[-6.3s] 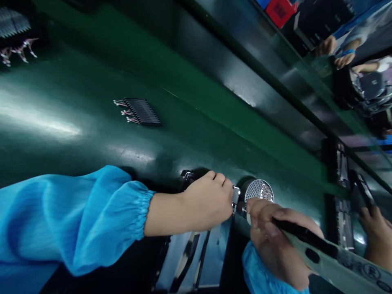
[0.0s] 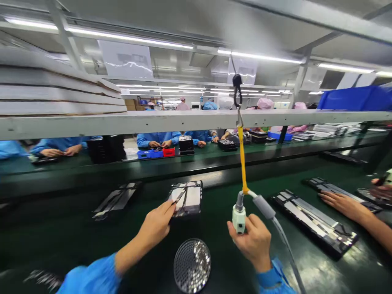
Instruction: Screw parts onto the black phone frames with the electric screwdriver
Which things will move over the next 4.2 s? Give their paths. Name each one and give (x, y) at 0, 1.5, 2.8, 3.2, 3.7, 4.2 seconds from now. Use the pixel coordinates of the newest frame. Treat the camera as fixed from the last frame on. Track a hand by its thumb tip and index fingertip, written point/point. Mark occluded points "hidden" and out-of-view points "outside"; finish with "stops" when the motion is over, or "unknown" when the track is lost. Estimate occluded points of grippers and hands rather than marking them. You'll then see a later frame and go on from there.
pale green electric screwdriver: (239, 216) (237, 214) (194, 232) (193, 232) (159, 235) (157, 236)
black phone frame: (186, 198) outside outside outside outside outside
left hand: (163, 220)/(177, 209) (169, 276)/(172, 265) outside/(170, 273) stops
right hand: (232, 221)/(237, 223) (224, 216)/(229, 211) (189, 242)/(185, 230) (188, 242)/(184, 228) (159, 245)/(154, 232) (158, 244)/(153, 233)

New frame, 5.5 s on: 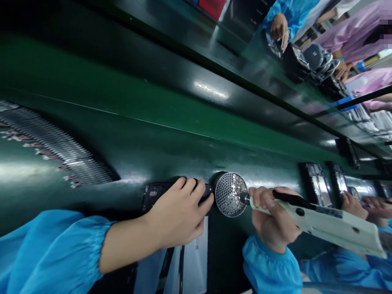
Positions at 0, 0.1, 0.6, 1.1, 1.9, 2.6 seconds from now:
pale green electric screwdriver: (315, 220) (312, 218) (307, 215) (306, 214) (278, 248) (260, 241)
left hand: (205, 214)/(210, 196) (204, 214)/(210, 196) (204, 214)/(211, 194) (205, 214)/(209, 188) (204, 217)/(205, 186) (205, 217)/(206, 186)
right hand: (268, 201)/(278, 191) (267, 199)/(276, 189) (263, 197)/(271, 188) (262, 196)/(269, 189) (228, 223)/(233, 207) (221, 217)/(223, 207)

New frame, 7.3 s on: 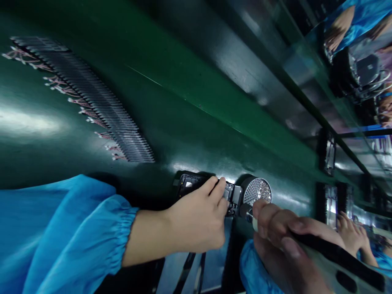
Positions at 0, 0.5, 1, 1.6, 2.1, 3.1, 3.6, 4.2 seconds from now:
pale green electric screwdriver: hidden (344, 278) outside outside hidden hidden hidden (354, 224)
black phone frame: (199, 243) (199, 262) outside hidden hidden hidden hidden hidden
left hand: (221, 222)/(225, 209) (223, 263)/(222, 245) outside/(207, 274) (310, 198)/(293, 180) unknown

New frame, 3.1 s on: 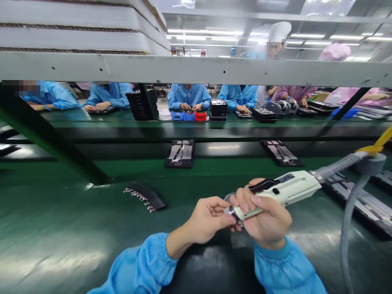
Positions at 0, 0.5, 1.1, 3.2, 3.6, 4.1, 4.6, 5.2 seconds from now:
pale green electric screwdriver: (279, 194) (279, 190) (289, 184) (284, 183) (254, 195) (248, 196) (250, 197) (261, 174)
small black wired part: hidden hidden hidden hidden hidden hidden (183, 205) (214, 202)
left hand: (237, 221)/(234, 213) (230, 220)/(227, 207) (202, 222)/(208, 224) (168, 212)/(166, 204) (165, 210)/(162, 210) unknown
right hand: (254, 197)/(254, 186) (257, 190)/(255, 180) (271, 184)/(275, 182) (263, 184)/(265, 176) (240, 201)/(237, 192) (237, 202)/(234, 193) (238, 203)/(234, 193) (243, 174)/(246, 167)

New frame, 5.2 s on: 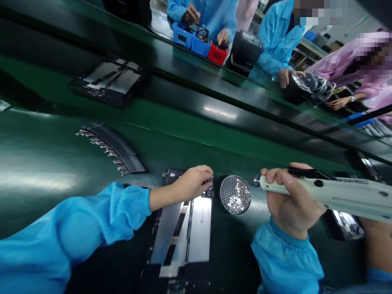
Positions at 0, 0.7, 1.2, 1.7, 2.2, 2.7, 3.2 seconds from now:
pale green electric screwdriver: (328, 192) (299, 185) (253, 188) (247, 188) (246, 188) (268, 190) (287, 202)
left hand: (211, 182)/(213, 182) (208, 209)/(211, 189) (211, 215)/(210, 194) (211, 215)/(211, 194) (210, 216)/(211, 194) (209, 214)/(210, 194) (207, 214)/(210, 195)
right hand: (284, 175)/(293, 166) (254, 178)/(260, 166) (226, 184)/(227, 173) (223, 185)/(222, 174) (222, 186)/(223, 177) (242, 187)/(245, 172) (255, 195)/(258, 184)

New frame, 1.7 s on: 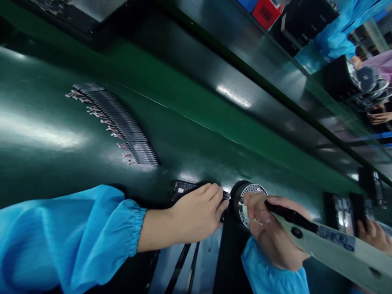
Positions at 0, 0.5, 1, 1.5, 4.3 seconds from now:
pale green electric screwdriver: (318, 243) (315, 239) (353, 254) (354, 261) hidden
right hand: (263, 211)/(273, 203) (260, 211)/(272, 206) (293, 223)/(308, 209) (294, 226)/(307, 219) unknown

